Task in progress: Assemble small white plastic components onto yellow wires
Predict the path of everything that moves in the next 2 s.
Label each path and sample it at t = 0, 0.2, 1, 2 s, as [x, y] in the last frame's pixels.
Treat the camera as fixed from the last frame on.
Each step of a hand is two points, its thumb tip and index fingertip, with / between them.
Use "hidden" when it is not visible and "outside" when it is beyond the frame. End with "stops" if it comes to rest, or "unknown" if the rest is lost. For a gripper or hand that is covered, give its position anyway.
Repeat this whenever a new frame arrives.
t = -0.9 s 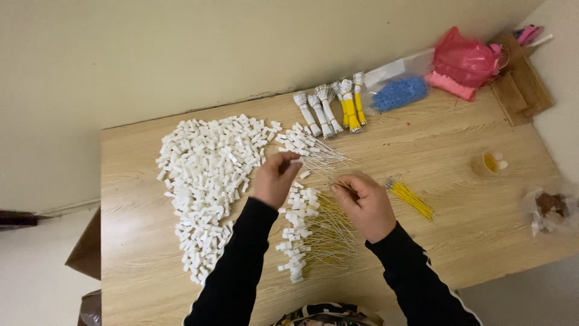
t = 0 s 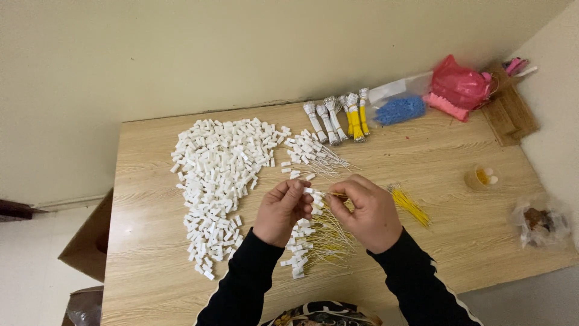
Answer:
left hand: [299, 181]/[309, 185] [299, 181]/[311, 188] [305, 181]/[315, 194] [311, 198]/[308, 199]
right hand: [330, 196]/[330, 196] [328, 198]/[330, 198] [325, 198]/[326, 196] [369, 179]/[364, 178]

